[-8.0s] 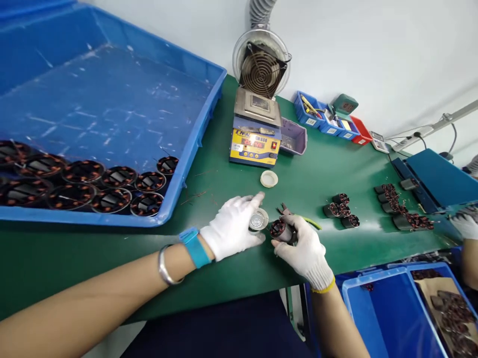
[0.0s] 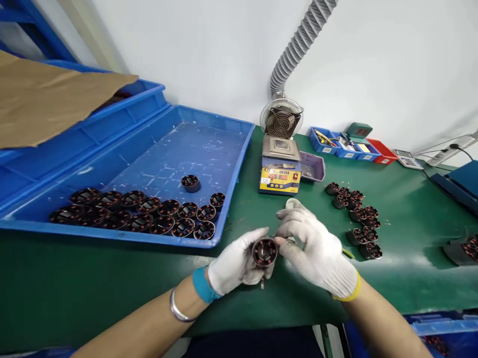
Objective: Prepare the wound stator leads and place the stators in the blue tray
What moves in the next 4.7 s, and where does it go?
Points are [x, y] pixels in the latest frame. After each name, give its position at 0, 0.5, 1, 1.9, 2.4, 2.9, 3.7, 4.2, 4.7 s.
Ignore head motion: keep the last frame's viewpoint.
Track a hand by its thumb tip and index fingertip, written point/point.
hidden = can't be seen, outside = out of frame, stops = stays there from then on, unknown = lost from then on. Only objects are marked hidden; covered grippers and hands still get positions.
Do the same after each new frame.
black copper-wound stator: [264, 253] [264, 250] [268, 248] [273, 276] [277, 267] [265, 237] [259, 247] [259, 254] [258, 263]
left hand: [268, 230]/[272, 250] [264, 227]/[280, 239] [278, 249]/[268, 221] unknown
right hand: [280, 239]/[275, 244] [285, 244]/[277, 248] [297, 249]/[295, 241] [275, 266]/[274, 261] [280, 257]/[278, 256] [299, 272]/[296, 270] [283, 227]/[278, 220] [280, 252]/[278, 258] [283, 249]/[271, 253]

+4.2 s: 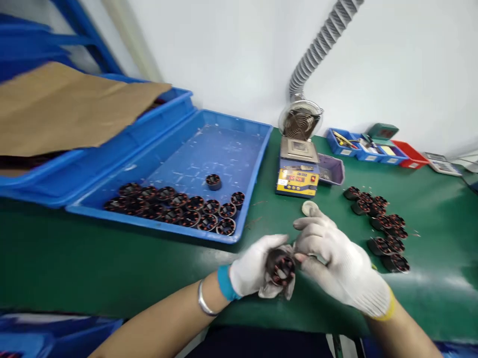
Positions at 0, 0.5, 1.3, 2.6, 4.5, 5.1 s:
black copper-wound stator: [278, 253] [281, 261] [302, 266] [322, 260] [310, 127] [307, 159]
right hand: [300, 253]/[297, 259] [304, 251]/[293, 253] [288, 286]/[298, 244] [319, 270]/[317, 247] [308, 137]/[309, 129] unknown

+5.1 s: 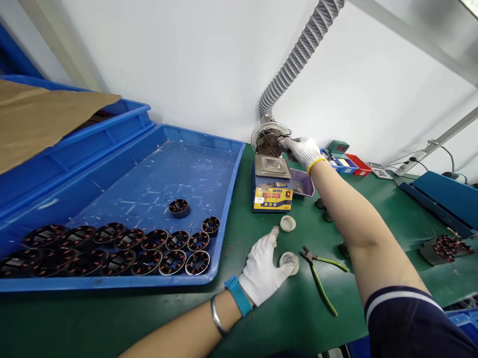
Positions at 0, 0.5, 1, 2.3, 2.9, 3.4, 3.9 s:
black copper-wound stator: [282, 178] [283, 227] [223, 197] hidden [194, 226] stops
black copper-wound stator: [347, 249] [347, 249] [347, 249] [352, 249] [310, 260] [272, 273] [274, 282]
left hand: [290, 259]/[278, 229] [289, 237]/[276, 231] [234, 203]/[225, 200] unknown

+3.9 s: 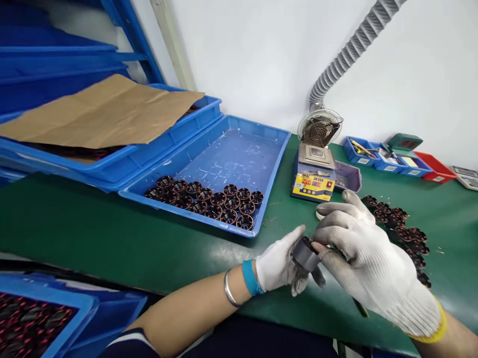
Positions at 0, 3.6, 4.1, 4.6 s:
black copper-wound stator: [305, 255] [306, 245] [298, 242] [303, 254]
left hand: [301, 225]/[312, 252] [296, 226]/[296, 235] [309, 256]/[297, 232] [305, 265]/[299, 244]
right hand: [320, 244]/[316, 247] [319, 254]/[316, 256] [327, 256]/[324, 258] unknown

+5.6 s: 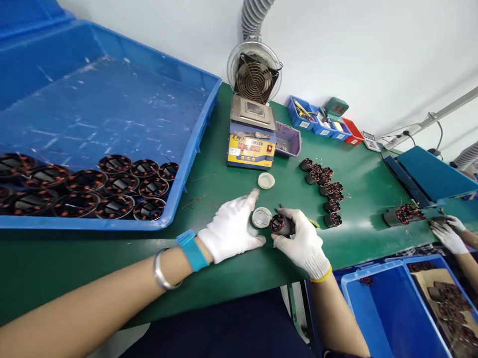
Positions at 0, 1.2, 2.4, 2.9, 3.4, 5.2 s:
black copper-wound stator: [282, 226] [283, 223] [269, 76] [265, 118] [258, 185] [76, 162]
black copper-wound stator: [333, 220] [333, 220] [333, 220] [333, 220] [333, 220] [259, 235]
left hand: [262, 235]/[259, 191] [261, 225]/[271, 199] [265, 217]/[258, 193] [264, 217]/[261, 194] [265, 189]/[255, 181] [260, 222]/[258, 209]
right hand: [277, 235]/[279, 212] [285, 233]/[278, 214] [261, 82]/[270, 86] unknown

